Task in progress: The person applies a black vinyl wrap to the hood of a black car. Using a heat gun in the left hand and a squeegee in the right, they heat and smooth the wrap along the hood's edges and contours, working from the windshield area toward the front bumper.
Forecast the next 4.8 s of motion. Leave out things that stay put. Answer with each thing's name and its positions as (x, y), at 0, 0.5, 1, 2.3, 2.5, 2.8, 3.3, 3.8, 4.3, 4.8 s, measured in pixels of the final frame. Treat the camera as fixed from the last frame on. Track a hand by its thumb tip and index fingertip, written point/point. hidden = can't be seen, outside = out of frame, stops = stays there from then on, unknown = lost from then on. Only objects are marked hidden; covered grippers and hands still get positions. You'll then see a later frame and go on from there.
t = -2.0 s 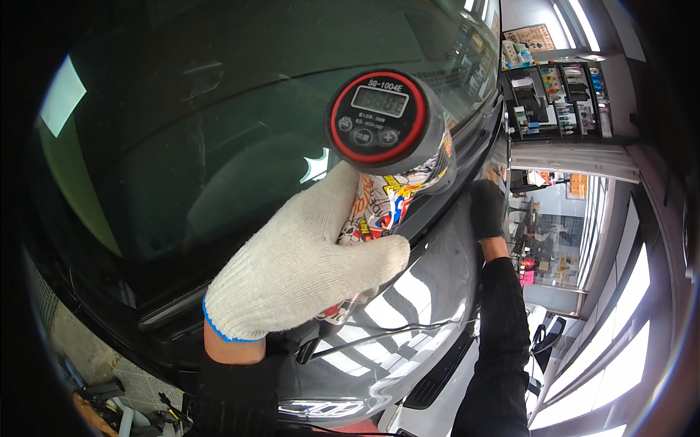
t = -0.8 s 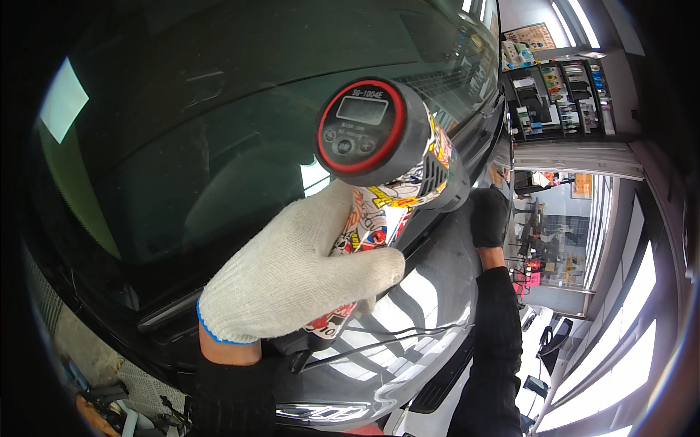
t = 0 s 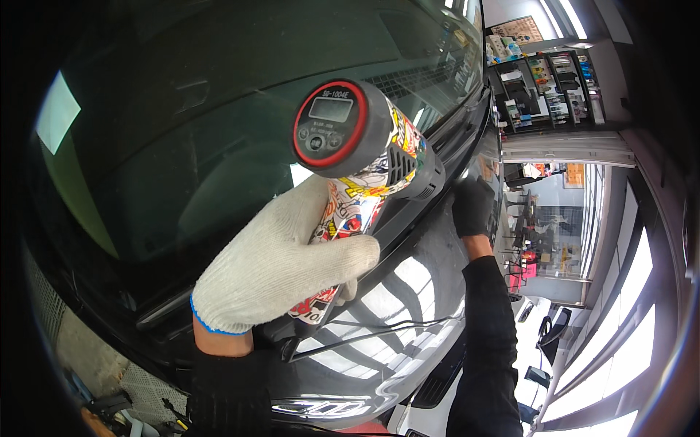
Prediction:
sticker-covered heat gun: (366, 177) (364, 174) (363, 181) (304, 210) (304, 214) (295, 216) (300, 196) (309, 192) (350, 208) (350, 200)
crumpled dark vinyl film: hidden hidden hidden (477, 175) (479, 176) (482, 180) (479, 244) (479, 244) (471, 242) (504, 285)
left hand: (375, 246)/(352, 228) (373, 247)/(348, 235) (373, 251)/(350, 235) (302, 322)/(318, 290) (297, 318)/(310, 290) (297, 318)/(311, 290) (303, 293)/(310, 271) (293, 269)/(309, 215) (321, 265)/(338, 221) (323, 257)/(347, 214)
right hand: (460, 189)/(455, 186) (461, 192)/(457, 189) (457, 193)/(449, 173) (457, 187)/(451, 184) (459, 190)/(453, 185) (460, 192)/(455, 187) (594, 313)/(589, 308) (463, 255)/(478, 242) (445, 167)/(463, 160) (491, 260)/(485, 253)

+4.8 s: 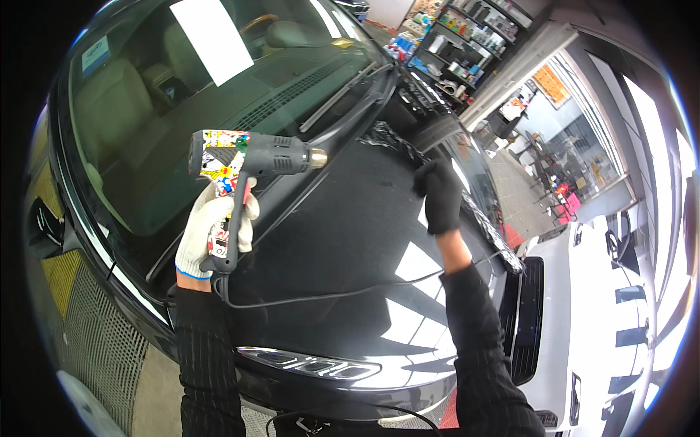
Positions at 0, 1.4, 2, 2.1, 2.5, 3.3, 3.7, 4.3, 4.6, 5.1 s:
sticker-covered heat gun: (235, 169) (328, 259) (345, 270) (343, 262) (350, 244) (340, 249) (341, 246) stops
crumpled dark vinyl film: (457, 188) (454, 188) (377, 137) (377, 136) (376, 134) (377, 133) (379, 135) (379, 136) (379, 139) (402, 149)
left hand: (228, 199)/(249, 183) (353, 301)/(338, 264) (377, 311)/(367, 282) (375, 301)/(369, 275) (378, 284)/(372, 255) (370, 284)/(356, 253) (371, 280)/(356, 250) (372, 279)/(358, 249) (370, 282)/(359, 249) (366, 281)/(358, 251)
right hand: (425, 174)/(414, 171) (409, 178)/(421, 162) (366, 136)/(374, 130) (367, 136)/(375, 131) (365, 126)/(379, 136) (368, 129)/(384, 139) (370, 133)/(384, 143) (372, 136)/(385, 146) (371, 140)/(386, 149) (406, 164)/(413, 149)

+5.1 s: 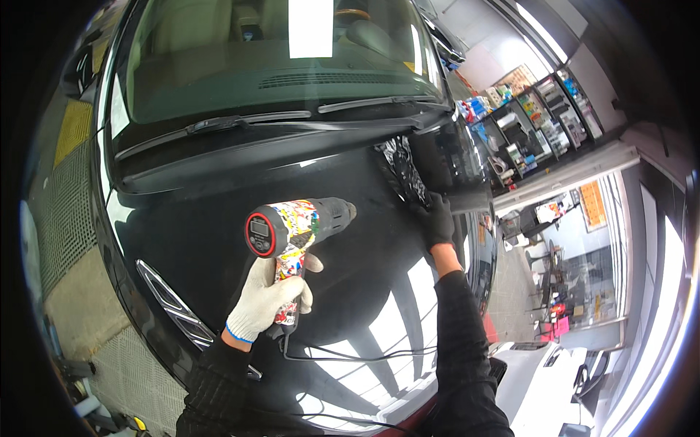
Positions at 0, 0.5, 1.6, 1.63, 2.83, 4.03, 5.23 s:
sticker-covered heat gun: (295, 235) (309, 263) (333, 283) (332, 283) (339, 290) (363, 362) (388, 347)
crumpled dark vinyl film: (416, 186) (411, 196) (413, 196) (413, 196) (415, 202) (422, 221) (426, 222)
left hand: (294, 284)/(306, 251) (308, 315)/(321, 286) (335, 335)/(343, 303) (335, 335)/(344, 303) (338, 340)/(348, 312) (370, 400)/(376, 376) (396, 386)/(396, 358)
right hand: (413, 203)/(427, 193) (417, 191)/(424, 206) (412, 196)/(420, 210) (412, 196)/(421, 210) (417, 203)/(424, 217) (423, 226)/(428, 229) (430, 230)/(431, 242)

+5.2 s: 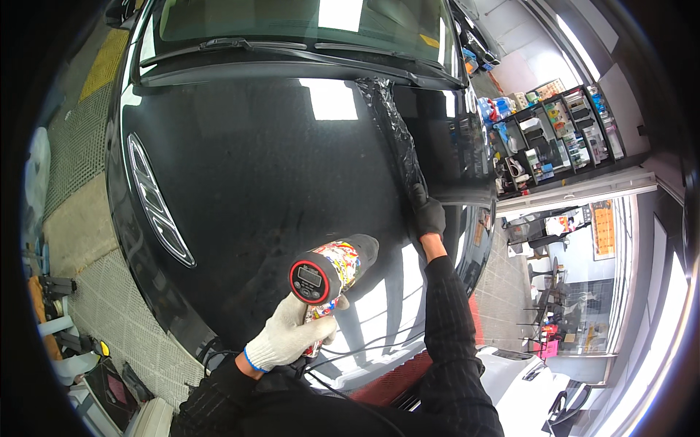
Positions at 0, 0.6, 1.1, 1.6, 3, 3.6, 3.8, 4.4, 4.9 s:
sticker-covered heat gun: (331, 275) (323, 269) (317, 260) (318, 265) (343, 295) (336, 277) (310, 274) (264, 303) (254, 310)
crumpled dark vinyl film: (413, 177) (416, 180) (417, 181) (415, 188) (418, 208) (422, 199) (419, 221) stops
left hand: (329, 324)/(340, 294) (331, 324)/(341, 304) (328, 319)/(338, 299) (327, 322)/(338, 299) (333, 333)/(341, 310) (336, 312)/(345, 290) (326, 298)/(335, 278) (285, 331)/(296, 301) (204, 359)/(214, 333)
right hand: (416, 184)/(419, 203) (416, 193)/(425, 210) (417, 197)/(426, 217) (413, 199)/(423, 221) (422, 217)/(423, 231) (427, 225)/(429, 230) (399, 248)/(416, 239) (271, 326)/(289, 292) (269, 328)/(290, 296)

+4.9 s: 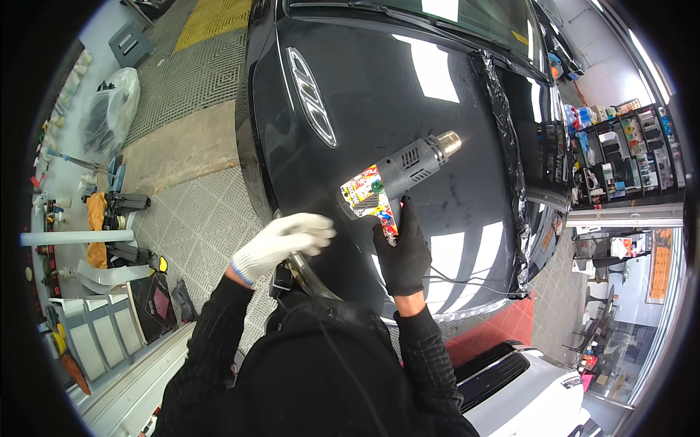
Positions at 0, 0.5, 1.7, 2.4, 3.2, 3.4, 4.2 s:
sticker-covered heat gun: (388, 186) (411, 173) stops
small black box with cable: hidden hidden (270, 280) (275, 303) (302, 342) (306, 342) (310, 339)
left hand: (310, 239)/(324, 223) (277, 272)/(283, 272) (272, 294)/(242, 242) (284, 319)/(288, 316) (293, 329)/(298, 327) (293, 343)/(302, 329) (308, 362)/(299, 327)
right hand: (379, 228)/(408, 198) (402, 206)/(436, 186) (280, 298)/(278, 264) (286, 327)/(279, 281) (310, 348)/(309, 338) (312, 348)/(310, 338) (336, 325)/(341, 319)

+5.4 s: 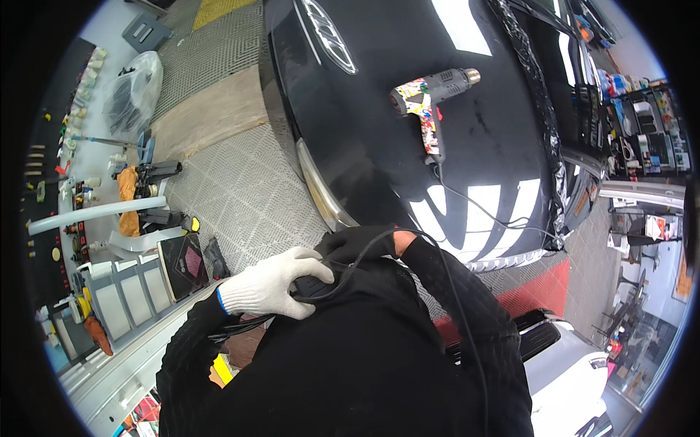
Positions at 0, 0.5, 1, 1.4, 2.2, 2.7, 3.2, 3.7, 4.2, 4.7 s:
small black box with cable: (312, 284) (319, 280) (318, 280) (314, 273) (319, 276) (327, 273) (337, 266) (346, 257) (353, 257) (358, 256)
left hand: (310, 310)/(328, 281) (312, 312)/(335, 284) (311, 309)/(337, 281) (304, 303)/(331, 276) (311, 306)/(338, 279) (320, 303)/(342, 273) (335, 295)/(344, 258) (342, 272)/(342, 244) (342, 269)/(350, 244) (345, 269)/(349, 253)
right hand: (336, 264)/(320, 260) (348, 263)/(338, 254) (343, 258)/(339, 257) (361, 262)/(350, 256) (369, 264)/(361, 259) (356, 262)/(352, 255) (353, 253)/(357, 246) (353, 253)/(358, 247) (389, 255)/(381, 243) (389, 255)/(380, 239)

